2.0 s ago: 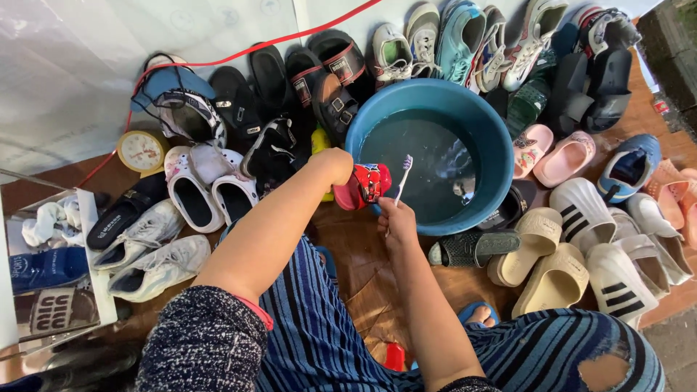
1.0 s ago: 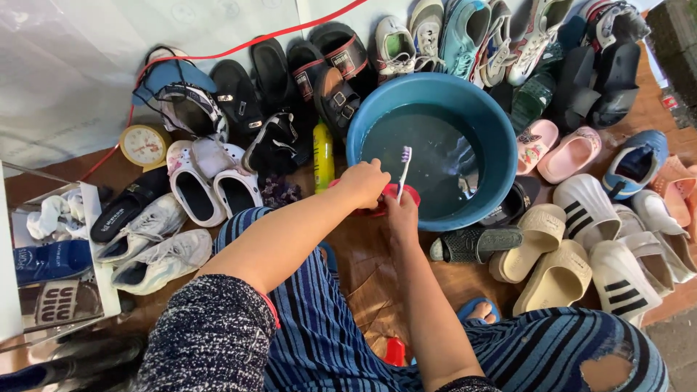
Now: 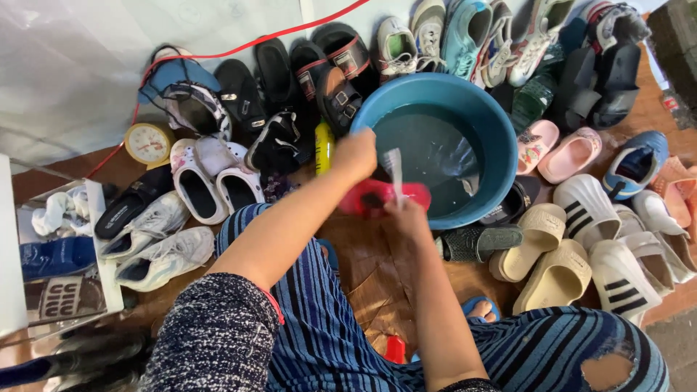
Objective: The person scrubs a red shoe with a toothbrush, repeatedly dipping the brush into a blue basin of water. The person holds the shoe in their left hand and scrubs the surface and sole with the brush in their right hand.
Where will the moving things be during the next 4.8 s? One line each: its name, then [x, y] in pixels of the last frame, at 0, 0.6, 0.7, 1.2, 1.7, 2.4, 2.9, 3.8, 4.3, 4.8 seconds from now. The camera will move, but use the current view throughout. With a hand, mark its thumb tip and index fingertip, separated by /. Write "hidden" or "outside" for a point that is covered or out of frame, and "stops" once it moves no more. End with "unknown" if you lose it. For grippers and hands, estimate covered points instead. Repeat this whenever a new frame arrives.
small red sandal: [381, 198] [372, 194] [368, 188] [374, 173] [375, 167] [378, 172] [377, 170] [378, 166] [376, 177] [381, 175]
white and purple toothbrush: [396, 182] [398, 175] [390, 171] [360, 192] [357, 180] [421, 161] [433, 177] [366, 181] [362, 202] [358, 200]
left hand: [370, 146]/[367, 147] [360, 146]/[353, 152] [360, 143]/[352, 148] [342, 151]/[331, 152] [339, 156]/[337, 154] [342, 156]/[352, 152] [342, 167]/[339, 157] [347, 169]/[345, 161] [350, 163]/[340, 153] [358, 162]/[346, 156]
right hand: [384, 207]/[392, 208] [386, 199]/[395, 185] [389, 193]/[397, 175] [358, 208]/[362, 190] [357, 199]/[359, 183] [425, 176]/[424, 166] [436, 191]/[435, 185] [367, 201]/[365, 183] [361, 220]/[363, 205] [355, 216]/[363, 197]

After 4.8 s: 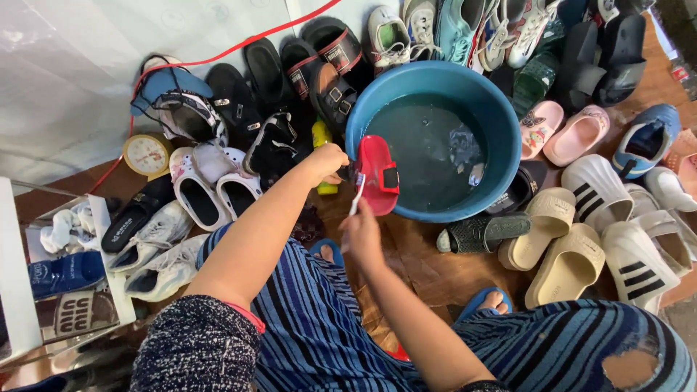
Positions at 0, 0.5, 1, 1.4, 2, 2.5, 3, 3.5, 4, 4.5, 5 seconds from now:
white and purple toothbrush: [355, 203] [348, 207] [362, 189] [347, 199] [358, 192] [434, 175] [419, 182] [360, 194] [361, 188] [349, 202] [356, 196]
right hand: [352, 220]/[360, 199] [334, 228]/[352, 205] [359, 199]/[366, 180] [337, 217]/[348, 194] [354, 208]/[359, 185] [430, 188]/[437, 183] [422, 187]/[422, 179] [358, 209]/[361, 192] [361, 204]/[364, 185] [343, 224]/[352, 204] [352, 215]/[358, 197]

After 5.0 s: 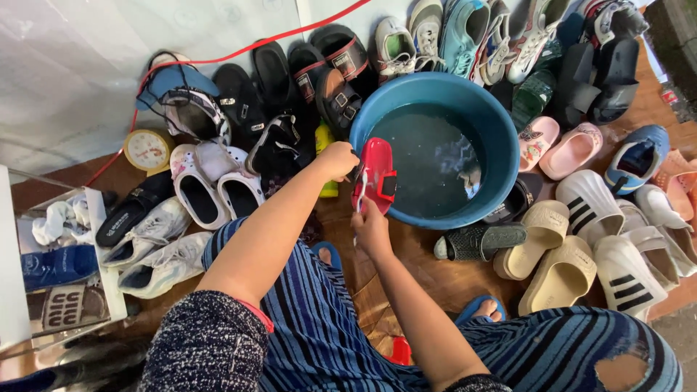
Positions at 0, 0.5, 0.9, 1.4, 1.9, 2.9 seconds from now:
small red sandal: [375, 174] [377, 177] [373, 176] [378, 179] [379, 180] [385, 206]
white and purple toothbrush: [360, 197] [358, 205] [374, 190] [398, 193] [419, 179] [428, 196]
left hand: [358, 159]/[353, 158] [356, 159]/[351, 154] [356, 162]/[349, 156] [337, 161]/[333, 172] [338, 158]/[327, 158] [367, 171]/[358, 170]
right hand: [356, 215]/[362, 198] [355, 225]/[357, 213] [367, 204]/[372, 193] [399, 207]/[419, 192] [400, 196]/[417, 192] [406, 199]/[413, 210]

